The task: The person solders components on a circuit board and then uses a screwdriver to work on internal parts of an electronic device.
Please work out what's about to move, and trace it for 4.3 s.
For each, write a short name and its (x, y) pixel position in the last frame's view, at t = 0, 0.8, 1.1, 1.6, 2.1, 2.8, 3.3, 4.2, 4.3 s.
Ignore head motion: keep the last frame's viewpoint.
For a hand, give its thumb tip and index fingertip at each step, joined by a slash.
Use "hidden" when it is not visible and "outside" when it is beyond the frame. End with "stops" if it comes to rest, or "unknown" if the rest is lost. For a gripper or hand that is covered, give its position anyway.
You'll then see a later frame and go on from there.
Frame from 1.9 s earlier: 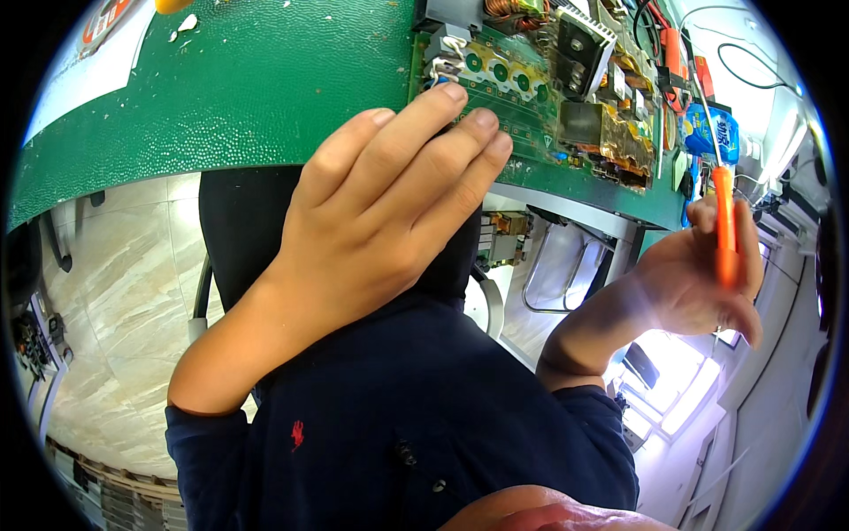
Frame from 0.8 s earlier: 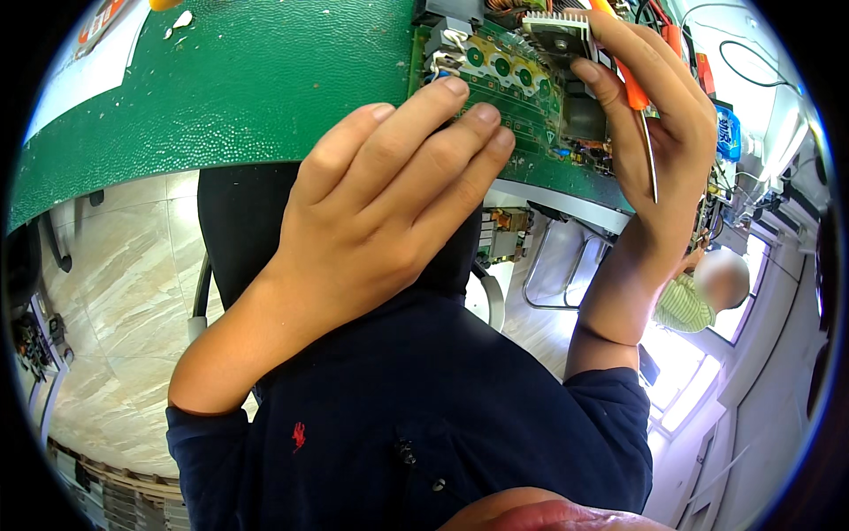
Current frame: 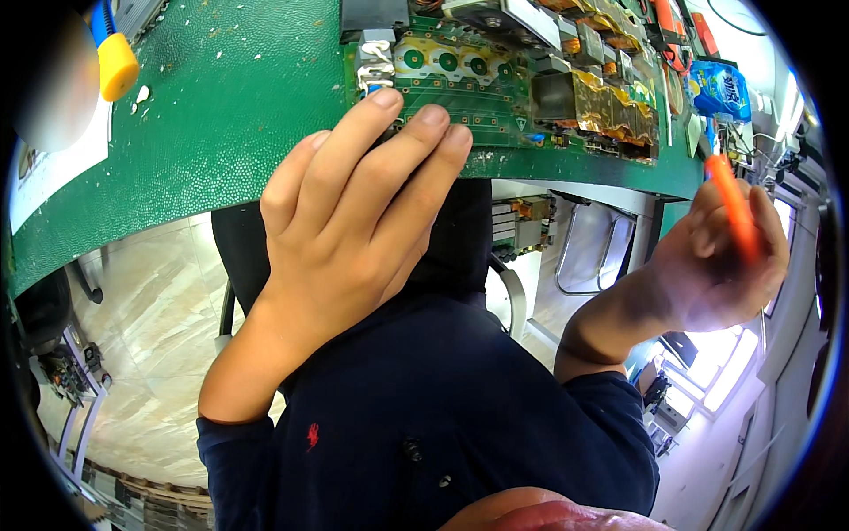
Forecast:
large green circuit board: (537, 66) (574, 46) (574, 46) (574, 46) (574, 46) (532, 50) (531, 85) outside outside
orange-handled screwdriver: (736, 219) (680, 149) (691, 149) (615, 197) (650, 234) (656, 154) (662, 178) (772, 87) (769, 78)
finned aluminium heat sink: (507, 16) (504, 12) (490, 12) (489, 16) (478, 19) (440, 20) (440, 20) hidden hidden
left hand: (408, 199)/(454, 134) (496, 25)/outside (511, 17)/outside (524, 28)/(544, 7) (497, 37)/outside (346, 183)/(380, 87) (323, 217)/(341, 181) unknown
right hand: (775, 283)/(749, 167) (654, 102)/(629, 90) (667, 104)/(661, 101) (599, 146)/(598, 114) (641, 186)/(633, 139) (589, 184)/(646, 137) (614, 192)/(651, 166) unknown

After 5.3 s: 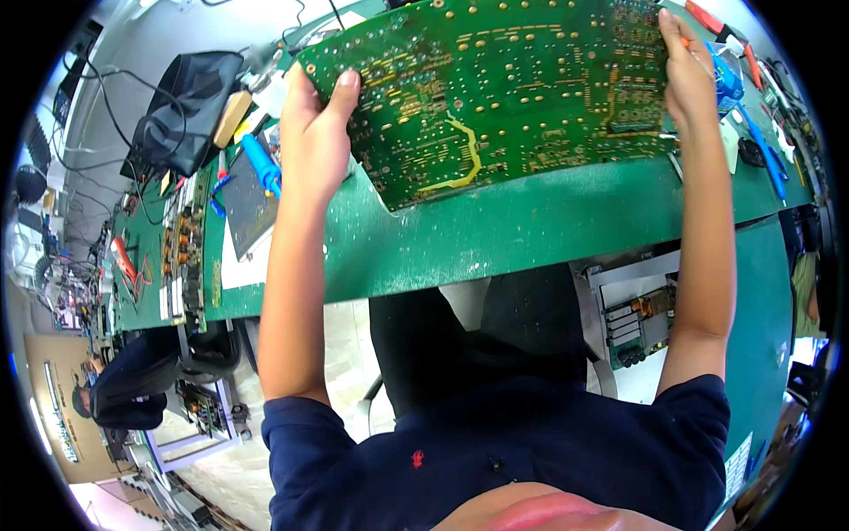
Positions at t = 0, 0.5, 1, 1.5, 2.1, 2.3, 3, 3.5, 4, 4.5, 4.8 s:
large green circuit board: (511, 96) (530, 146) (533, 149) (544, 165) (551, 184) stops
orange-handled screwdriver: (687, 44) (656, 48) (625, 41) (643, 68) (677, 94) (683, 100) hidden hidden hidden hidden hidden
piece of solder wire: (365, 186) (365, 186) (365, 186) (365, 186) (382, 224) (387, 236) (409, 161) (422, 117) hidden hidden hidden
left hand: (353, 71)/(349, 58) (388, 111)/(395, 114) (392, 100)/(395, 126) (399, 157)/(388, 163) (384, 192)/(380, 182) (368, 236)/(378, 214) (356, 158)/(359, 152) (416, 116)/(425, 109) (422, 133)/(439, 122) (415, 140)/(425, 130) (410, 137)/(419, 127)
right hand: (665, 17)/(653, 12) (642, 42)/(630, 47) (632, 47)/(623, 43) (645, 66)/(629, 64) (670, 88)/(653, 80) (680, 107)/(666, 92) (622, 69)/(613, 61) outside/(509, 7) outside outside (648, 41)/(618, 47)

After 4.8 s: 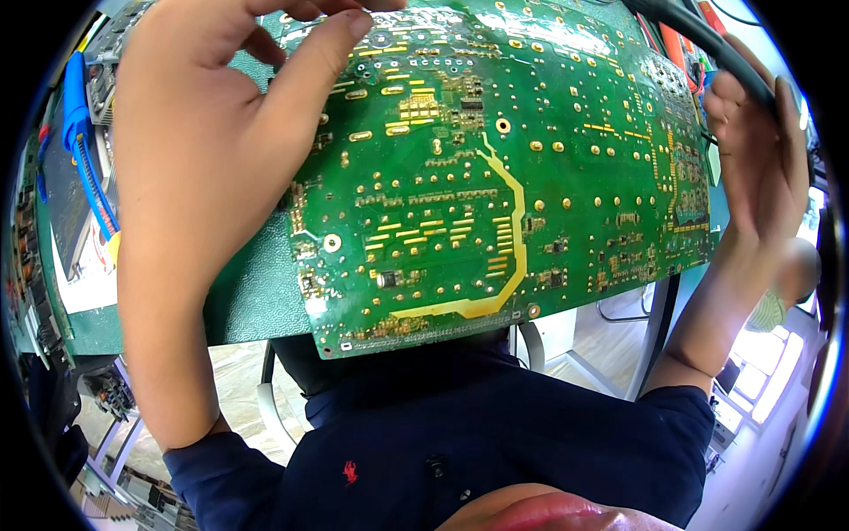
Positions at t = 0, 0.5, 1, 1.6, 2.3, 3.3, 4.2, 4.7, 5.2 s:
piece of solder wire: hidden (421, 30) (423, 48) (436, 43) (434, 50) (442, 52) (433, 40) (343, 34) (269, 41)
black-handled soldering iron: (696, 33) (648, 80) (645, 54) (643, 45) (640, 40) (640, 37) (647, 44) (633, 43) (615, 30)
left hand: (339, 13)/outside (352, 44)/(383, 21) (361, 46)/(391, 27) (365, 48)/(400, 30) (373, 45)/(410, 31) (385, 62)/(402, 52) (369, 56)/(372, 48) (259, 13)/(253, 14) (83, 66)/(64, 98)
right hand: (778, 92)/(719, 44) (775, 118)/(719, 72) (781, 109)/(729, 61) (749, 64)/(706, 39) (738, 46)/(705, 33) (742, 41)/(720, 41) (761, 60)/(715, 22) (730, 28)/(721, 63) (696, 8)/(688, 34)

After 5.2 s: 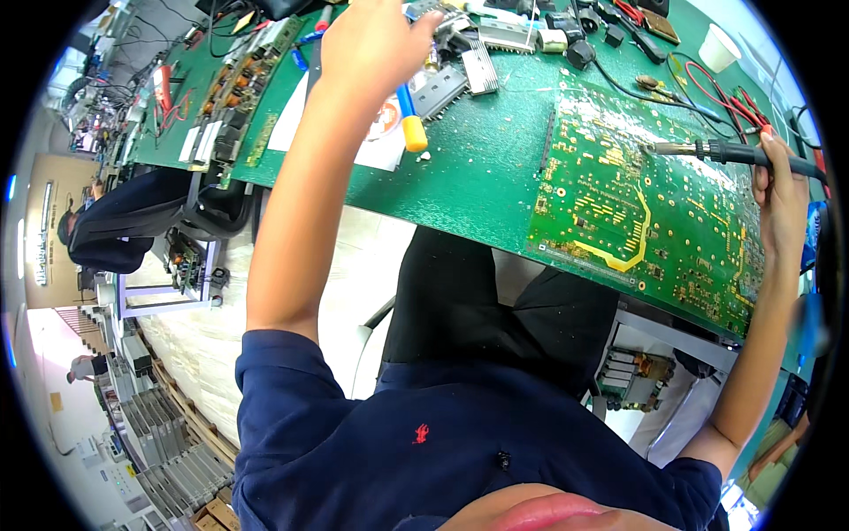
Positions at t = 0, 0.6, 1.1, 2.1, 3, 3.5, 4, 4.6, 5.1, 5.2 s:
black-handled soldering iron: (719, 151) (715, 147) (713, 142) (668, 142) (665, 143) (662, 143) (652, 142) (657, 143) (710, 147) (711, 147)
blue and yellow desoldering pump: (403, 100) (391, 55) (240, 28) (585, 97) (633, 143) (614, 131) (589, 124) (595, 128) (607, 112) (609, 112)
left hand: (427, 17)/(395, 21) (363, 62)/(405, 39) (202, 44)/(209, 15) (345, 105)/(541, 31) (486, 134)/(618, 51) (416, 171)/(658, 86) (397, 160)/(612, 60) (415, 161)/(618, 65) (495, 170)/(594, 45) (457, 193)/(590, 28)

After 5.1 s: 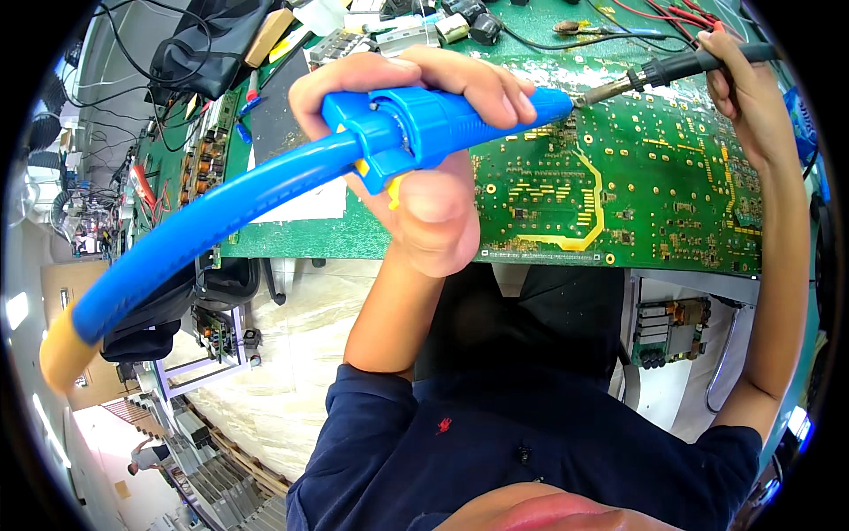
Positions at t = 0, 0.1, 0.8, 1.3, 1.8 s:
blue and yellow desoldering pump: (405, 130) (407, 129) (432, 151) (433, 118) (410, 140)
left hand: (322, 245)/(381, 54) (307, 272)/(373, 36) (289, 280)/(413, 68) (466, 116)/(461, 53) (452, 90)/(455, 94)

